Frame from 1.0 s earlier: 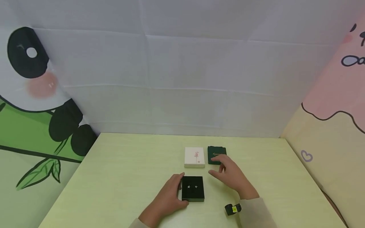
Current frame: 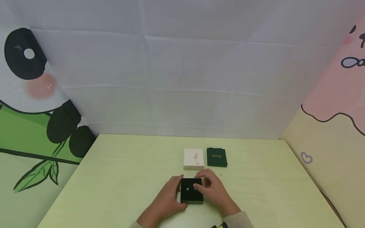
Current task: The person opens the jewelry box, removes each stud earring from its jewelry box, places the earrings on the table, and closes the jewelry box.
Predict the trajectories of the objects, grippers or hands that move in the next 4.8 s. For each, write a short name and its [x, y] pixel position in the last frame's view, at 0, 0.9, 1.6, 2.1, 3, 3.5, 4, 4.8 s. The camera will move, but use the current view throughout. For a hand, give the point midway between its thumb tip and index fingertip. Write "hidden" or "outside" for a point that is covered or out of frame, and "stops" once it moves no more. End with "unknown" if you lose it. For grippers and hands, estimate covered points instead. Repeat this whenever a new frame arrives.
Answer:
small star stud earring: [195, 189] [194, 189] [194, 190] [194, 191] [194, 190] [195, 188] [210, 180] [221, 178]
right hand: [189, 181] [189, 188] [189, 190] [189, 191] [190, 189] [191, 187] [205, 179] [216, 177]

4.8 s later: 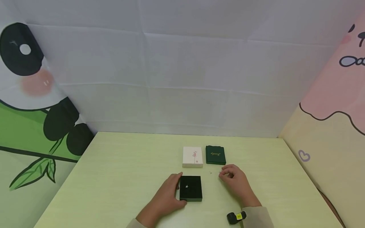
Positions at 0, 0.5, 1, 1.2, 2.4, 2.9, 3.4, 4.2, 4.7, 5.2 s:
right hand: [215, 175] [214, 176] [214, 176] [213, 176] [211, 173] [196, 176] [186, 180] [183, 182] [181, 186] [180, 187]

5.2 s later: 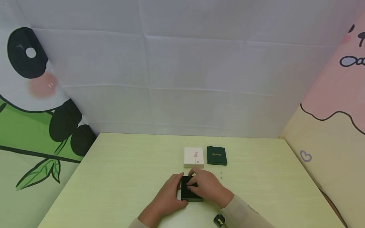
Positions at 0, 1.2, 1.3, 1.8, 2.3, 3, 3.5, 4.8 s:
small star stud earring: [188, 186] [188, 187] [188, 187] [188, 187] [189, 185] [203, 174] [216, 173] [213, 175]
right hand: [183, 186] [183, 188] [183, 188] [183, 188] [185, 186] [198, 176] [210, 173] [208, 175]

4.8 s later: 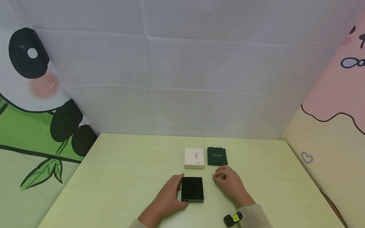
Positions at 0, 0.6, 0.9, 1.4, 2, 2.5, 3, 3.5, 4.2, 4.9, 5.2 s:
dark green jewelry box lid: [217, 156] [217, 156] [217, 156] [217, 156] [217, 156] [217, 156] [218, 155] [218, 155] [218, 154] [216, 163] [211, 170]
right hand: [208, 177] [209, 176] [210, 173] [211, 171] [218, 155] [211, 151] [206, 152] [205, 154] [206, 152] [204, 161] [198, 167]

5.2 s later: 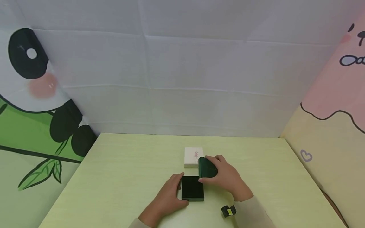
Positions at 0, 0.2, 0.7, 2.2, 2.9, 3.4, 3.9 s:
dark green jewelry box lid: [209, 169] [205, 174] [196, 184] [193, 186] stops
right hand: [197, 167] [192, 172] [184, 181] [184, 184] [184, 185] stops

